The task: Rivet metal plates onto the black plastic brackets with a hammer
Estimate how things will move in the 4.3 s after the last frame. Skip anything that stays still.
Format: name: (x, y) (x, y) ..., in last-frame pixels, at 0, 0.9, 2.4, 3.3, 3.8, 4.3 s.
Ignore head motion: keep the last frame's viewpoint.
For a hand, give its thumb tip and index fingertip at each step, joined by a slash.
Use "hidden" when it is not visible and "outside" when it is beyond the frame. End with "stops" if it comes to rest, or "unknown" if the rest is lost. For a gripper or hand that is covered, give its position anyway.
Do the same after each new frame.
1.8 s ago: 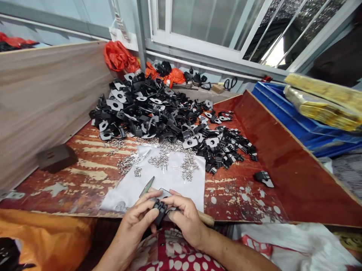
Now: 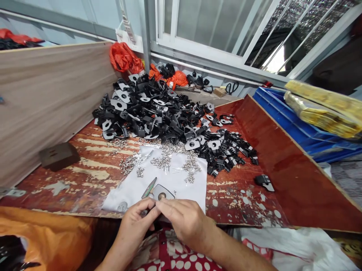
wooden-handled hammer: (151, 190) (151, 190) hidden (163, 202) (170, 198) (158, 208)
black plastic bracket with hole: (161, 199) (146, 197) (146, 196) (115, 256) (132, 227) (134, 227)
left hand: (164, 206)/(157, 217) (143, 202)/(141, 210) (138, 199)/(143, 201) (107, 247)/(112, 235) (127, 209)/(135, 209) (126, 210)/(134, 216)
right hand: (167, 220)/(153, 206) (181, 171)/(182, 173) (148, 207)/(148, 218) (165, 227)/(161, 220) (188, 210)/(180, 197) (181, 220)/(171, 205)

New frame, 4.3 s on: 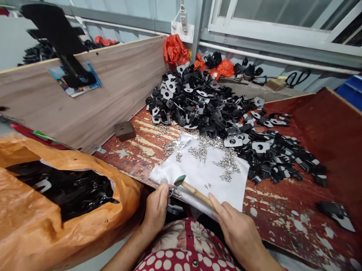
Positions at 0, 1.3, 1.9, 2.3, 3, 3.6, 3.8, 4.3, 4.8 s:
wooden-handled hammer: (198, 195) (208, 181) stops
black plastic bracket with hole: (232, 142) (238, 142) (219, 172) (205, 195) (215, 193) (201, 194) (195, 191) (201, 197) (189, 184)
small black plastic clip: hidden hidden hidden (288, 176) (217, 192) hidden hidden hidden hidden
right hand: (218, 215)/(210, 196) (242, 144)/(246, 145) (235, 193)/(231, 191) (295, 184)/(284, 177) (223, 192)/(215, 189) (219, 182)/(211, 178) (216, 175)/(214, 179) (204, 225)/(203, 207) (212, 147)/(212, 152)

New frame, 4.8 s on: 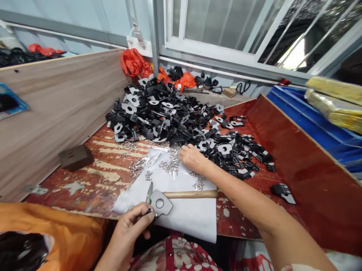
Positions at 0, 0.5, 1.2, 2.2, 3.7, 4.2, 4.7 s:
wooden-handled hammer: (180, 195) (180, 195) (180, 195) (176, 201) (169, 203) stops
black plastic bracket with hole: (158, 205) (153, 202) (153, 206) (135, 240) hidden hidden hidden
black plastic bracket with hole: (225, 149) (225, 149) (225, 149) (225, 149) (225, 149) (181, 203) hidden
left hand: (154, 210)/(148, 226) (139, 202)/(148, 207) (146, 208)/(149, 213) (124, 222)/(135, 215) unknown
right hand: (182, 157)/(183, 162) (176, 194)/(165, 195) (157, 216)/(150, 226) (187, 203)/(187, 201) (224, 161)/(217, 158) (189, 215)/(182, 209) (240, 165)/(233, 163)

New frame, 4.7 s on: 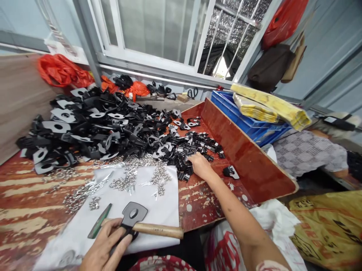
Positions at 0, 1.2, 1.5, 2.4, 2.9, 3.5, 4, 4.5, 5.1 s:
black plastic bracket with hole: hidden (119, 231) (117, 236) (102, 231) (104, 232) (83, 237) (81, 237) (75, 241) outside
small black plastic clip: (188, 160) (126, 228) (123, 233) hidden hidden hidden hidden hidden hidden
right hand: (196, 160)/(190, 160) (135, 222)/(126, 227) (135, 232)/(122, 236) (133, 192)/(132, 196) (144, 183)/(144, 187) (142, 180)/(142, 184) (138, 184)/(134, 188) (92, 238)/(86, 249) (91, 263)/(81, 268)

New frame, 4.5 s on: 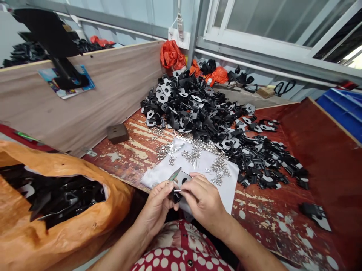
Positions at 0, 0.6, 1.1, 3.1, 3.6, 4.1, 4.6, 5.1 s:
wooden-handled hammer: (176, 175) (176, 175) (197, 190) (202, 201) stops
black plastic bracket with hole: (181, 186) (158, 210) (163, 209) hidden hidden hidden hidden hidden
black plastic bracket with hole: hidden hidden hidden (233, 148) (188, 182) (200, 186) (200, 186) (203, 200)
small black plastic clip: hidden hidden hidden (219, 157) (219, 157) (211, 155) (209, 156) (211, 159)
left hand: (176, 184)/(176, 188) (157, 213)/(150, 202) (161, 191)/(165, 195) unknown
right hand: (184, 190)/(179, 194) (177, 205)/(171, 203) (206, 200)/(200, 188) (239, 144)/(235, 146) (189, 191)/(187, 184) (205, 156)/(210, 156) (207, 161)/(210, 158) (211, 159)/(207, 156)

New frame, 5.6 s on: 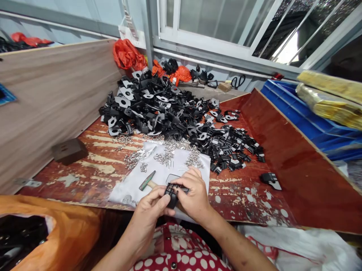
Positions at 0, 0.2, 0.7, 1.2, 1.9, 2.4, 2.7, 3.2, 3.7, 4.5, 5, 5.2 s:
black plastic bracket with hole: (172, 191) (172, 191) (172, 195) (168, 197) (169, 197) (171, 197) (174, 195) (160, 196) (152, 194) (149, 197) (153, 200) (152, 200)
small black plastic clip: (171, 190) (172, 191) (170, 194) (167, 198) hidden hidden hidden hidden hidden hidden hidden hidden
left hand: (173, 194)/(176, 197) (172, 196)/(174, 198) (169, 199)/(171, 206) (163, 199)/(166, 204) (165, 202)/(166, 206) (168, 199)/(167, 205) (174, 197)/(167, 207) (157, 200)/(150, 209) (140, 192)/(145, 196) (146, 191)/(150, 195) (146, 190)/(153, 195) (147, 192)/(150, 196)
right hand: (176, 184)/(169, 188) (176, 187)/(168, 187) (177, 192)/(167, 190) (170, 203)/(159, 197) (196, 154)/(193, 153) (197, 167)/(190, 168) (176, 193)/(165, 192) (181, 170)/(183, 175) (178, 168)/(173, 172) (155, 193)/(140, 194) (155, 190)/(154, 194) (153, 197)/(148, 205)

